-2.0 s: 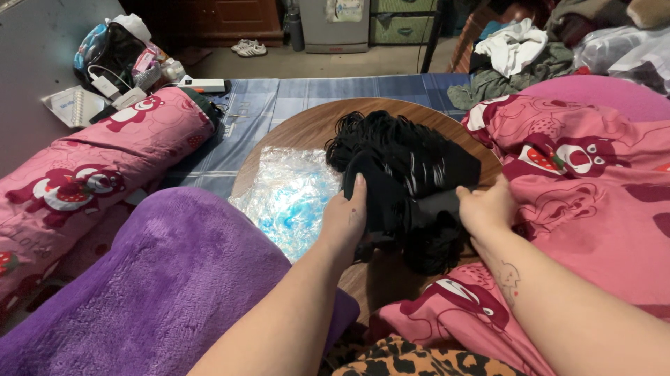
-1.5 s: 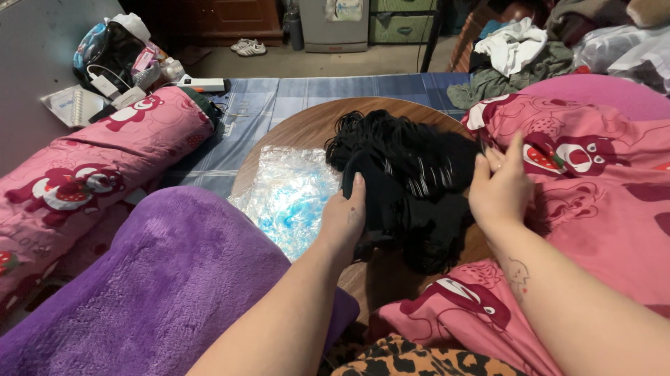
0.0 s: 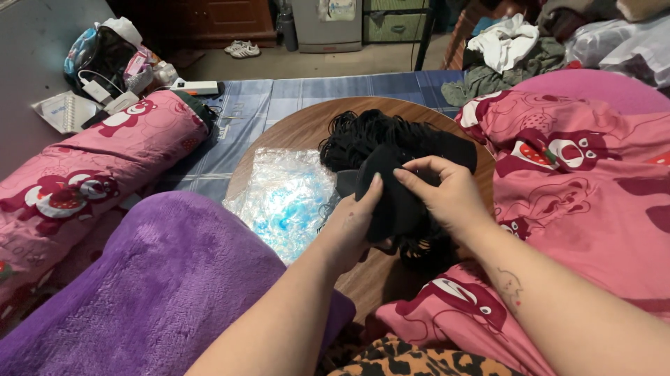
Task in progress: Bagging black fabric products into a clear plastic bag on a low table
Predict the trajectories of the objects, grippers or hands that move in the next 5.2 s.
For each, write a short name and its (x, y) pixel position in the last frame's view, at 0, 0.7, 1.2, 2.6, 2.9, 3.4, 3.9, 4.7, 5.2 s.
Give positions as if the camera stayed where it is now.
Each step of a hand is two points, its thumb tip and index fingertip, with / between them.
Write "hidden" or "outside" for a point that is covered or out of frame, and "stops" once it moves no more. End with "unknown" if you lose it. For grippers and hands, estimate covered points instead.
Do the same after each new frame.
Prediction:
stack of black face masks: (385, 198) (387, 198) (350, 186) (342, 191) (341, 189) (342, 187) (342, 188) (342, 186) (381, 200)
black face mask: hidden hidden (382, 226) (400, 197) (413, 204) (430, 182) (429, 194) (443, 173) (402, 196)
left hand: (388, 176)/(390, 197) (383, 178)/(382, 209) (326, 161)/(341, 184) (322, 166)/(334, 188) (325, 166)/(336, 189) (325, 166)/(341, 186) (324, 167)/(341, 186) (327, 162)/(339, 187) (385, 174)/(386, 206)
right hand: (397, 171)/(402, 164) (393, 187)/(395, 176) (391, 212)/(403, 203) (426, 189)/(431, 187) (409, 202)/(427, 192) (446, 161)/(452, 167) (450, 173)/(469, 170) (474, 141)/(475, 144) (408, 162)/(413, 171)

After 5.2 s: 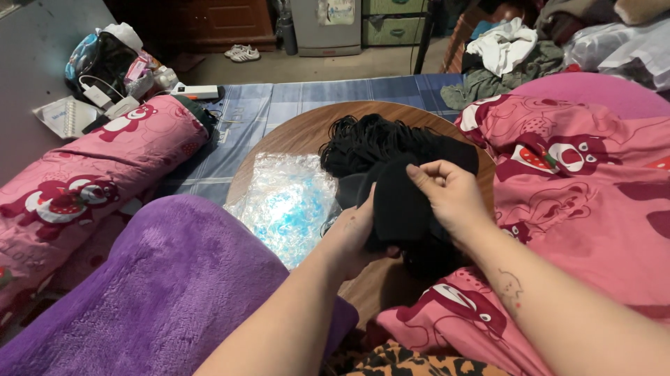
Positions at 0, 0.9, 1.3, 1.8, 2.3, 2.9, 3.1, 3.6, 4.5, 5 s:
stack of black face masks: (382, 205) (397, 209) (393, 204) (394, 213) (383, 190) (359, 185) (353, 185) (354, 189) (355, 192) (372, 193)
black face mask: hidden hidden hidden hidden hidden (389, 226) (425, 208) (425, 214) (427, 189) (412, 193)
left hand: (386, 179)/(387, 210) (401, 188)/(404, 216) (404, 199)/(397, 222) (404, 205)/(397, 229) (373, 181)/(370, 197) (346, 166)/(353, 187) (342, 169)/(349, 190) (347, 168)/(351, 189) (352, 176)/(356, 199) (380, 182)/(382, 208)
right hand: (409, 166)/(414, 175) (398, 170)/(403, 165) (391, 177)/(394, 154) (377, 184)/(371, 170) (388, 203)/(396, 200) (400, 189)/(413, 187) (418, 210)/(457, 190) (427, 219)/(458, 205) (448, 154)/(453, 155) (424, 156)/(423, 166)

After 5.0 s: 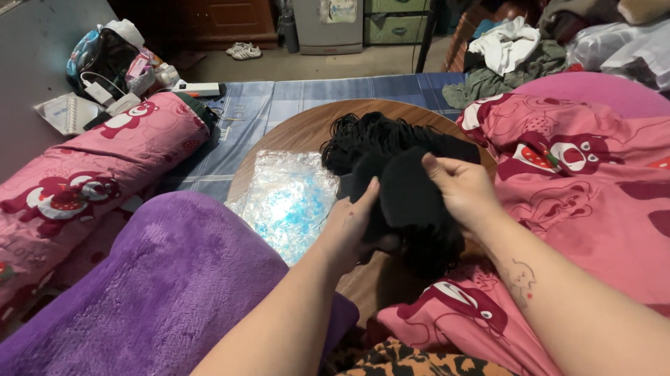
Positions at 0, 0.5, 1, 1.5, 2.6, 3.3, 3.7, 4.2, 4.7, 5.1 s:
stack of black face masks: (373, 190) (385, 202) (391, 205) (400, 207) (398, 211) (400, 204) (378, 173) (367, 175) (376, 183) (361, 180)
black face mask: (412, 191) (402, 202) (401, 204) hidden hidden hidden hidden hidden hidden hidden
left hand: (381, 179)/(383, 205) (369, 161)/(394, 201) (361, 159)/(383, 197) (398, 168)/(402, 201) (403, 221)/(398, 229) (410, 207)/(406, 211) (361, 153)/(366, 174) (342, 151)/(349, 172) (362, 155)/(361, 179) (337, 153)/(343, 178)
right hand: (425, 154)/(423, 164) (407, 163)/(408, 164) (407, 166)/(407, 162) (405, 166)/(406, 165) (399, 174)/(391, 175) (409, 160)/(402, 162) (392, 192)/(400, 195) (412, 172)/(411, 174) (384, 184)/(388, 181) (392, 185)/(396, 188)

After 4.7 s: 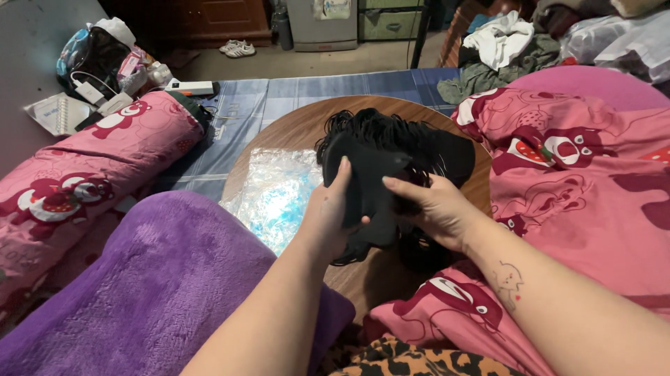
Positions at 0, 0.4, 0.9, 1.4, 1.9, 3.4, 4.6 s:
stack of black face masks: (371, 180) (355, 178) (335, 179) (340, 180) (336, 182) (372, 195) (391, 201)
black face mask: hidden hidden (380, 218) (384, 220) (394, 188) (398, 195) hidden
left hand: (356, 152)/(356, 176) (331, 151)/(337, 175) (315, 152)/(326, 172) (321, 152)/(330, 172) (318, 155)/(328, 176) (391, 183)/(389, 205) (391, 181)/(394, 207)
right hand: (379, 181)/(383, 177) (387, 182)/(391, 185) (375, 240)/(401, 218) (385, 233)/(396, 230) (415, 183)/(420, 181) (402, 150)/(404, 161) (404, 156)/(401, 151)

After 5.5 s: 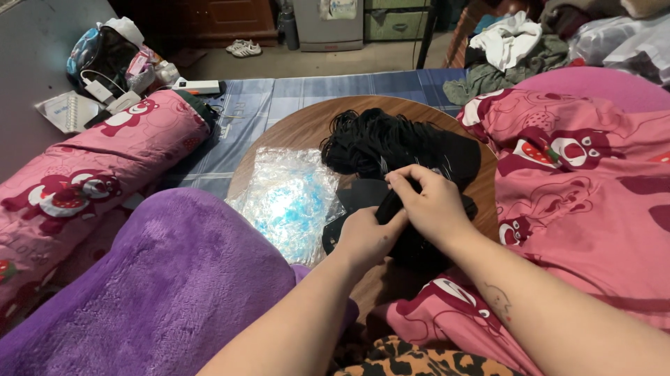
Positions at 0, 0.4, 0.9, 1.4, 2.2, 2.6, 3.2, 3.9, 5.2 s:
stack of black face masks: (399, 209) (405, 207) (390, 187) (363, 175) (355, 179) (355, 182) (355, 182) (354, 182) (383, 199)
black face mask: hidden hidden hidden hidden (429, 212) (428, 211) (432, 208) (446, 162) (395, 196)
left hand: (412, 212)/(398, 232) (415, 208)/(401, 225) (390, 173)/(389, 205) (339, 151)/(350, 178) (344, 158)/(352, 186) (347, 158)/(354, 185) (349, 161)/(356, 187) (351, 162)/(357, 189) (356, 155)/(381, 189)
right hand: (392, 175)/(388, 177) (408, 166)/(400, 162) (398, 169)/(405, 190) (406, 167)/(423, 176) (438, 223)/(471, 206) (444, 198)/(463, 198) (460, 195)/(476, 197) (469, 145)/(466, 122) (398, 170)/(400, 156)

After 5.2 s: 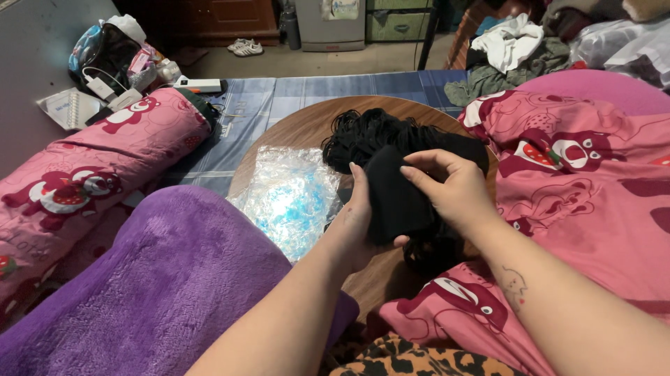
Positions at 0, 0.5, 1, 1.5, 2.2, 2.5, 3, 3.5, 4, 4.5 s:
stack of black face masks: (387, 198) (398, 197) (395, 201) (391, 202) (397, 211) (402, 210) (399, 195) (375, 176) (403, 198) (414, 188)
left hand: (361, 154)/(384, 188) (396, 171)/(396, 194) (413, 182)/(404, 212) (405, 191)/(392, 221) (405, 221)/(401, 233) (411, 215)/(404, 225) (413, 185)/(402, 218) (365, 153)/(363, 183) (412, 197)/(392, 218) (335, 225)/(313, 228)
right hand: (402, 169)/(404, 156) (399, 166)/(401, 156) (392, 166)/(391, 142) (381, 180)/(375, 163) (384, 186)/(383, 188) (398, 172)/(395, 176) (387, 190)/(391, 190) (414, 193)/(419, 192) (394, 187)/(389, 188) (421, 158)/(419, 166)

